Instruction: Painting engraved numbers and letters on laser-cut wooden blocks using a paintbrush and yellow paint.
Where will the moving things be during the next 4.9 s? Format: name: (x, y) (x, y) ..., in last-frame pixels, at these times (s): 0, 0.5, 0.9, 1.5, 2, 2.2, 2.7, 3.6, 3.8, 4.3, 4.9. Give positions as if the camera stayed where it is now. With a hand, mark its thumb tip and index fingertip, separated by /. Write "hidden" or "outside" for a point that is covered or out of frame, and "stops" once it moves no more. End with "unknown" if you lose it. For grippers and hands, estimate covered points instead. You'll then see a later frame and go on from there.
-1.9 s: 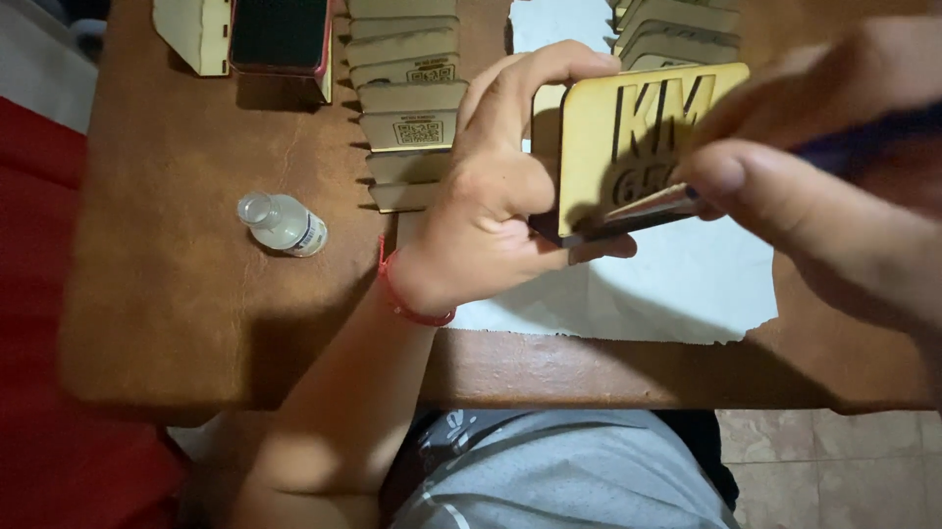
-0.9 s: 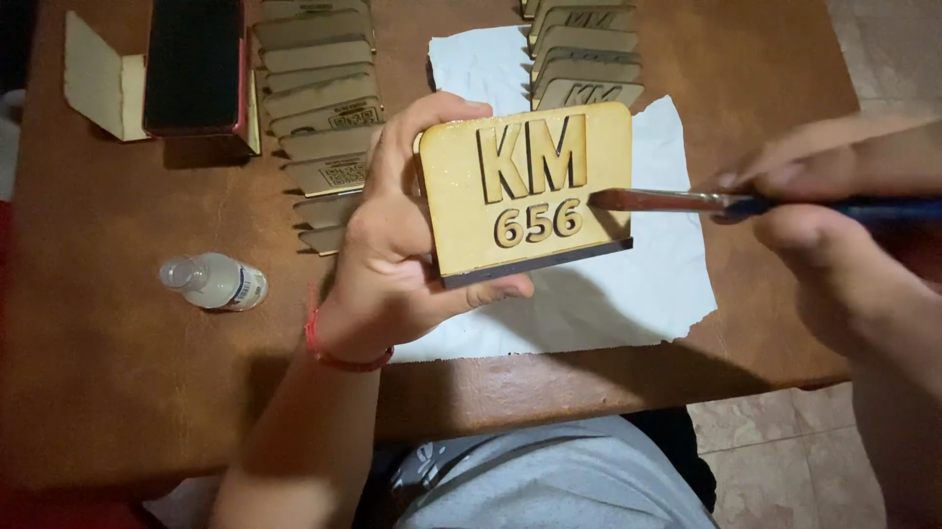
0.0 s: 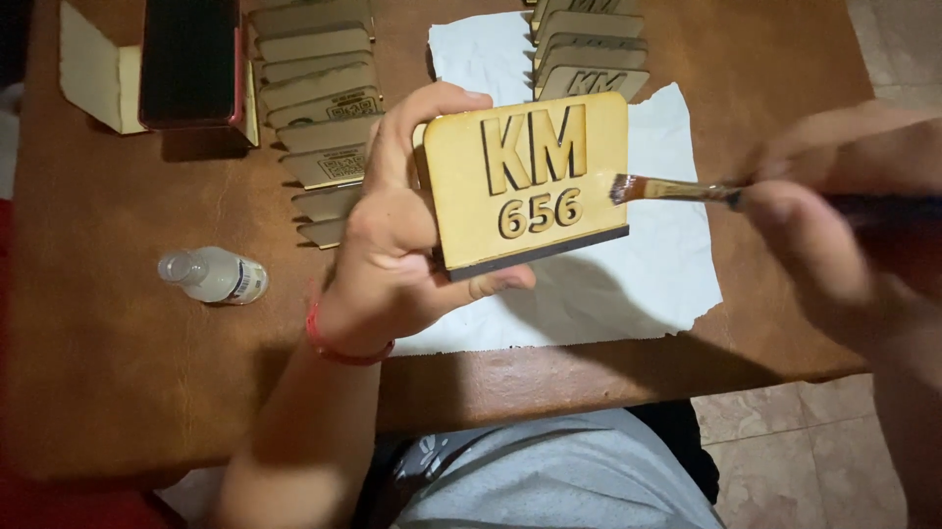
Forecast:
wooden KM 656 holder: (527, 184) (527, 186) (526, 188) (529, 193) (528, 190) (531, 193) (535, 202) (545, 217) (548, 220) (555, 221) (561, 228)
blue-handled paintbrush: (802, 201) (801, 207) (782, 192) (787, 215) (774, 240) (811, 239) (822, 226) (811, 291) (798, 268) (799, 252) (785, 288)
left hand: (531, 283)/(505, 258) (528, 290)/(515, 254) (525, 296)/(515, 258) (521, 296)/(511, 263) (525, 295)/(505, 266) (523, 300)/(506, 273) (524, 312)/(510, 280) (534, 324)/(520, 279) (537, 330)/(527, 278) (540, 332)/(520, 272) (544, 336)/(518, 287)
right hand: (764, 179)/(768, 184) (765, 180)/(747, 198) (801, 162)/(781, 165) (802, 196)/(774, 193) (772, 218)/(734, 229) (799, 225)/(757, 235) (821, 215)/(768, 208) (800, 283)/(743, 262) (789, 266)/(732, 247) (787, 228)/(746, 251) (793, 291)/(751, 264)

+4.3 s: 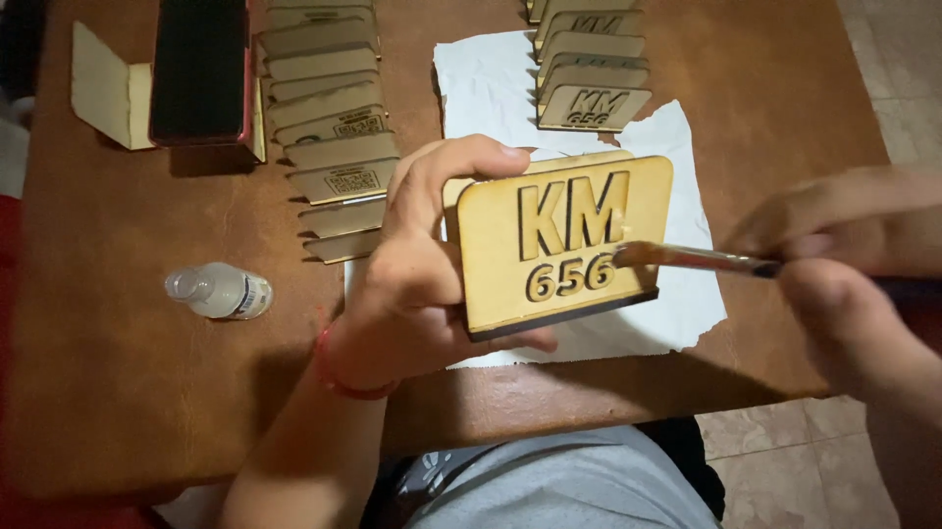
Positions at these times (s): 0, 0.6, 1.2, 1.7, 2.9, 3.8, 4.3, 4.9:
blue-handled paintbrush: (807, 275) (792, 310) (793, 335) (785, 343) (709, 389) (708, 362) (826, 311) (753, 297)
left hand: (549, 353)/(528, 291) (552, 357)/(525, 307) (554, 353)/(510, 312) (556, 351)/(510, 312) (556, 336)/(510, 300) (554, 342)/(520, 305) (534, 349)/(527, 292) (554, 340)/(549, 282)
right hand: (794, 252)/(752, 272) (801, 315)/(759, 286) (815, 355)/(755, 305) (809, 366)/(787, 336) (732, 333)/(732, 312) (718, 321)/(709, 291) (840, 317)/(807, 276) (715, 304)/(712, 279)

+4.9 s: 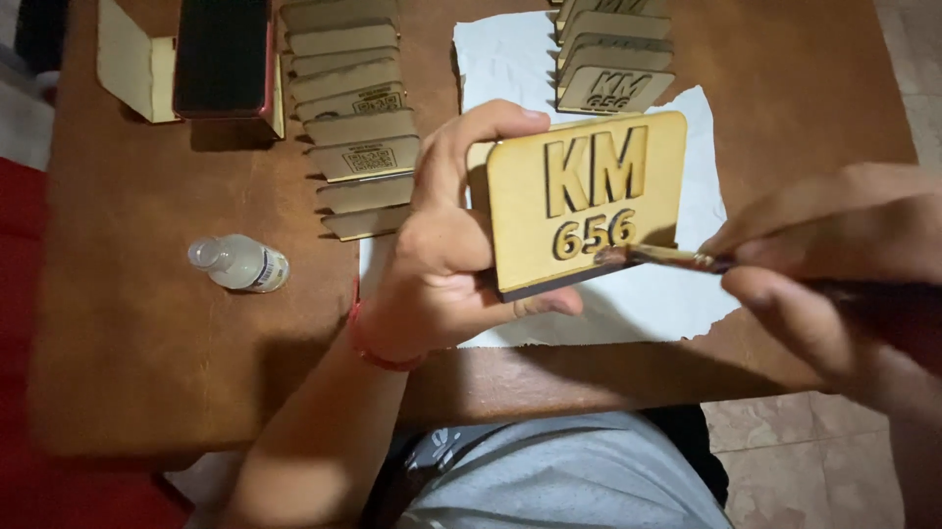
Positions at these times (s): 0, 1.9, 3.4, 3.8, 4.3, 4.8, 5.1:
wooden KM 656 holder: (584, 201) (410, 164) (411, 106) (475, 113) (490, 126) (503, 132) (506, 135)
blue-handled paintbrush: (780, 275) (559, 225) (583, 198) (766, 232) (706, 262) (724, 259) (742, 190)
left hand: (575, 314)/(571, 258) (464, 156)/(418, 178) (466, 174)/(405, 171) (520, 211)/(478, 175) (524, 217)/(476, 201) (537, 226)/(497, 199) (545, 220)/(508, 206)
right hand: (741, 282)/(738, 258) (476, 257)/(489, 251) (607, 172)/(581, 203) (822, 244)/(820, 212) (671, 234)/(710, 231) (666, 215)/(710, 227) (680, 151)/(722, 161)

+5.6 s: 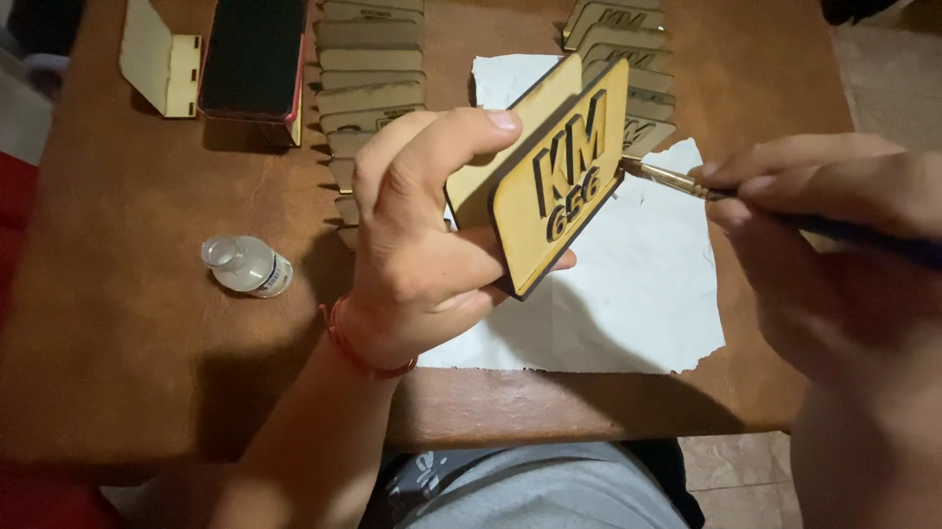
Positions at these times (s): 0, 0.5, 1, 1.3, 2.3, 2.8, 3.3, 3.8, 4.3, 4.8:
wooden KM 656 holder: (556, 172) (563, 175) (566, 181) (572, 195) (571, 195) (570, 194) (570, 199) (576, 202) (572, 206) (577, 212)
blue-handled paintbrush: (780, 215) (745, 327) (754, 313) (766, 287) (764, 302) (784, 273) (798, 297) (762, 295) (791, 296) (788, 268)
left hand: (574, 237)/(542, 233) (557, 227)/(569, 244) (589, 274)/(554, 247) (585, 298)/(552, 263) (581, 292)/(554, 261) (581, 299)/(544, 267) (579, 305)/(534, 278) (585, 306)/(549, 269) (579, 318)/(515, 293) (583, 326)/(528, 289)
right hand: (726, 191)/(768, 198) (715, 326)/(747, 311) (730, 294)/(756, 311) (742, 289)/(785, 291) (737, 295)/(743, 288) (783, 282)/(820, 282) (819, 313)/(853, 299) (783, 307)/(805, 291) (815, 300)/(796, 293) (803, 277)/(850, 264)

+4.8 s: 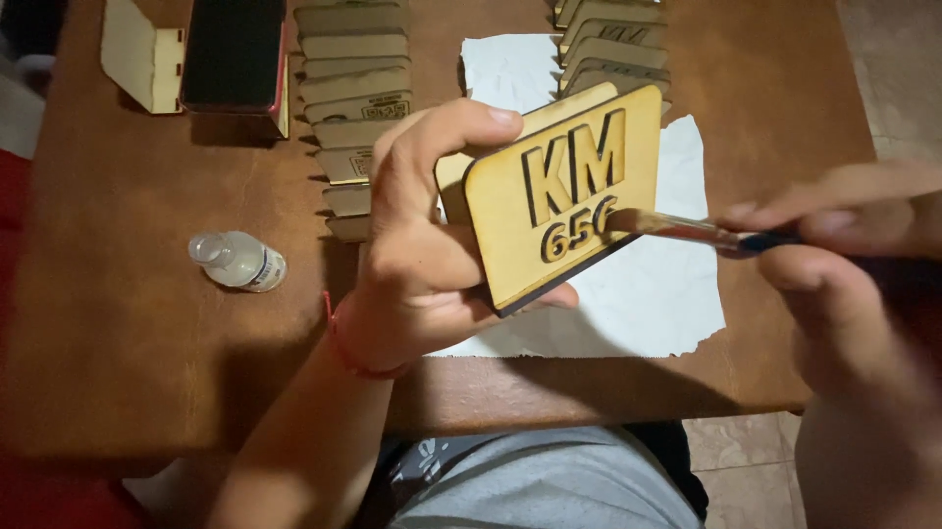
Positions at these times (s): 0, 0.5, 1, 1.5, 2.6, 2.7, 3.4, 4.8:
wooden KM 656 holder: (561, 194) (569, 195) (562, 199) (570, 211) (574, 211) (577, 215) (572, 208) (576, 225)
blue-handled paintbrush: (780, 245) (774, 280) (807, 259) (802, 277) (802, 289) (823, 303) (790, 256) (810, 300)
left hand: (567, 311)/(514, 274) (571, 311)/(524, 271) (552, 328)/(506, 293) (554, 336)/(524, 299) (564, 331)/(550, 289) (566, 333)/(550, 289) (571, 331)/(541, 285) (539, 354)/(536, 309)
right hand: (795, 254)/(845, 239) (772, 283)/(812, 271) (837, 286)/(800, 247) (796, 292)/(816, 277) (776, 317)/(806, 310) (826, 299)/(786, 282) (803, 344)/(842, 334) (854, 320)/(860, 301)

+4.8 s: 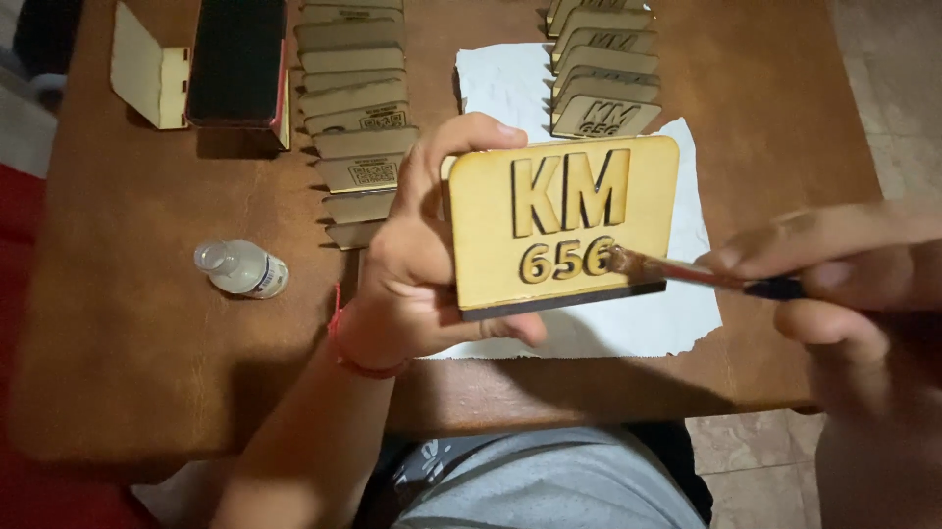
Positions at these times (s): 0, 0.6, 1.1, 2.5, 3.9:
wooden KM 656 holder: (562, 223) (571, 228) (563, 220) (567, 239) (579, 243)
blue-handled paintbrush: (787, 289) (779, 311) (850, 271) (838, 218) (828, 145)
left hand: (529, 347)/(527, 304) (539, 345)/(537, 303) (530, 345)/(525, 298) (524, 355)/(545, 296) (538, 355)/(549, 295)
right hand: (827, 307)/(835, 290) (824, 278)/(774, 284) (874, 283)/(844, 249) (842, 210)/(808, 261) (869, 140)/(798, 159)

